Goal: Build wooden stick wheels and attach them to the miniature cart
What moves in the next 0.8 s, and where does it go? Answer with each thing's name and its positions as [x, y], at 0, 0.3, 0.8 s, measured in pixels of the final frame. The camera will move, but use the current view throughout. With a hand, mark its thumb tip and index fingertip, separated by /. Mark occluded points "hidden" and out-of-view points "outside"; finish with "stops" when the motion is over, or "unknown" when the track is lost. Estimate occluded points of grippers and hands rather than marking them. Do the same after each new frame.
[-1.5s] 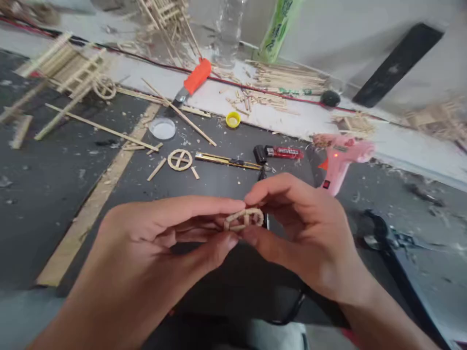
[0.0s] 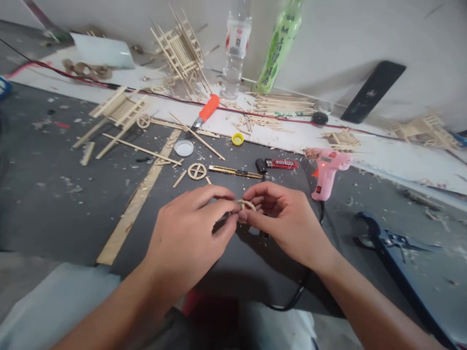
wooden stick wheel: [246, 207] [235, 208] [225, 204]
left hand: [231, 208]/[237, 211] [222, 206]/[227, 212] [211, 201]/[218, 206]
right hand: [234, 218]/[241, 203] [232, 207]/[233, 201] [279, 202]/[299, 221]

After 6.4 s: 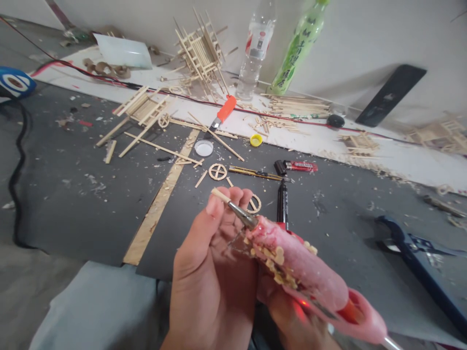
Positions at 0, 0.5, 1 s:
short wooden spoke piece: [220, 196] [220, 197] [212, 185]
left hand: [221, 194]/[238, 188] [217, 194]/[212, 197] [214, 180]/[210, 188]

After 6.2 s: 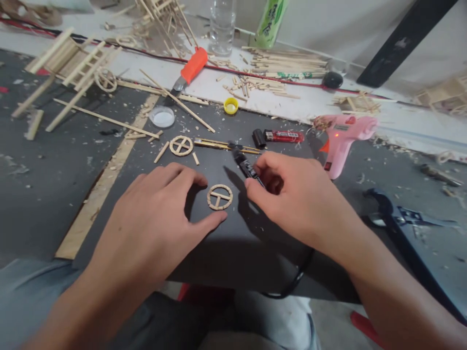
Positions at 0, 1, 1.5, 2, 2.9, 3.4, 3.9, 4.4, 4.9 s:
wooden stick wheel: [220, 197] [220, 198] [219, 199] [219, 199] [219, 198] [219, 208] [224, 206] [222, 210] [217, 186]
black marker pen: [250, 172] [238, 170] stops
short wooden spoke piece: [218, 202] hidden hidden hidden [217, 203] [216, 212] [218, 208] [217, 208] [211, 184]
left hand: [215, 204]/[202, 192] [208, 226]/[219, 195] [208, 227]/[221, 198] [211, 224]/[218, 203] unknown
right hand: [248, 180]/[254, 185] [229, 210]/[221, 192] [227, 207]/[222, 196] [225, 207]/[221, 194] [226, 208]/[223, 194] [222, 218]/[226, 201] [218, 220]/[232, 200] [230, 208]/[234, 213] [264, 162]/[255, 168]

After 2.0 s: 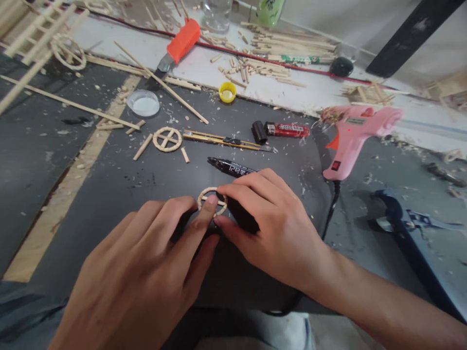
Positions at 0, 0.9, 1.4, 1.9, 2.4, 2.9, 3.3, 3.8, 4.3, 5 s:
wooden stick wheel: [212, 202] [212, 202] [212, 214] [217, 213] [215, 219] [208, 191] [194, 191] [186, 201] [199, 217] [212, 215]
red lighter: [287, 129] [287, 129] [287, 129] [287, 129] [287, 129] [287, 129] [276, 126] hidden [251, 225] hidden
short wooden spoke piece: hidden [209, 208] [208, 218] [210, 216] [208, 218] [199, 191] [181, 192] [165, 200] [175, 216] [193, 212]
right hand: [218, 213]/[215, 198] [219, 215]/[217, 197] [215, 226]/[220, 206] [210, 233]/[227, 207] [224, 219]/[229, 223] [266, 161]/[255, 168] [283, 126]/[273, 127] unknown

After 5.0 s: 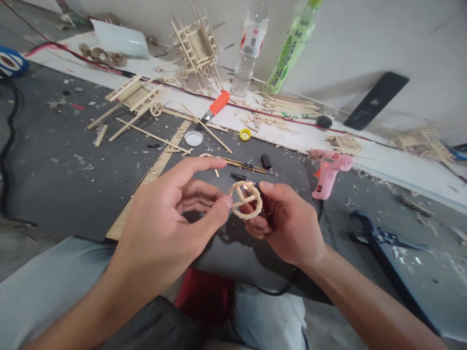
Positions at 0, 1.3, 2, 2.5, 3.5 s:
red lighter: [259, 199] [251, 136] stops
short wooden spoke piece: [241, 194] [237, 196] [235, 198] [232, 199] [236, 202]
left hand: [234, 200]/[229, 166] [230, 195]/[229, 194] [238, 193]/[232, 185] [240, 197]/[236, 193] [238, 207]/[241, 193]
right hand: [254, 182]/[254, 217] [270, 178]/[254, 187] [248, 200]/[249, 207] [244, 203]/[248, 207] [251, 204]/[255, 208]

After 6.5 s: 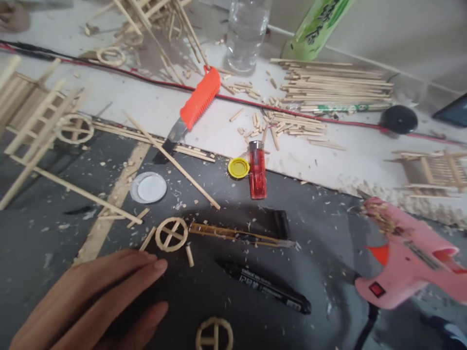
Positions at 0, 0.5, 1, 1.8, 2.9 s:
thin wooden stick piece: [147, 239] [147, 239] [147, 239] outside outside

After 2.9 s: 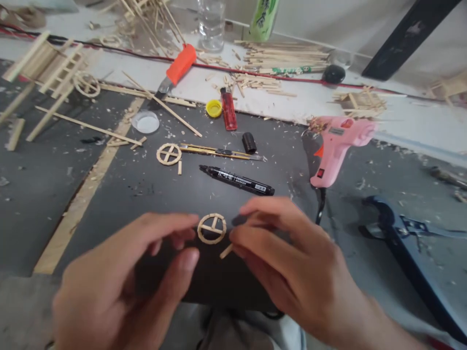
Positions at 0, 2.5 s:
wooden stick wheel: [212, 228] [224, 230]
black marker pen: [238, 181] [244, 237]
thin wooden stick piece: [227, 251] [217, 235]
right hand: [245, 241]/[228, 243] [247, 235]/[219, 221]

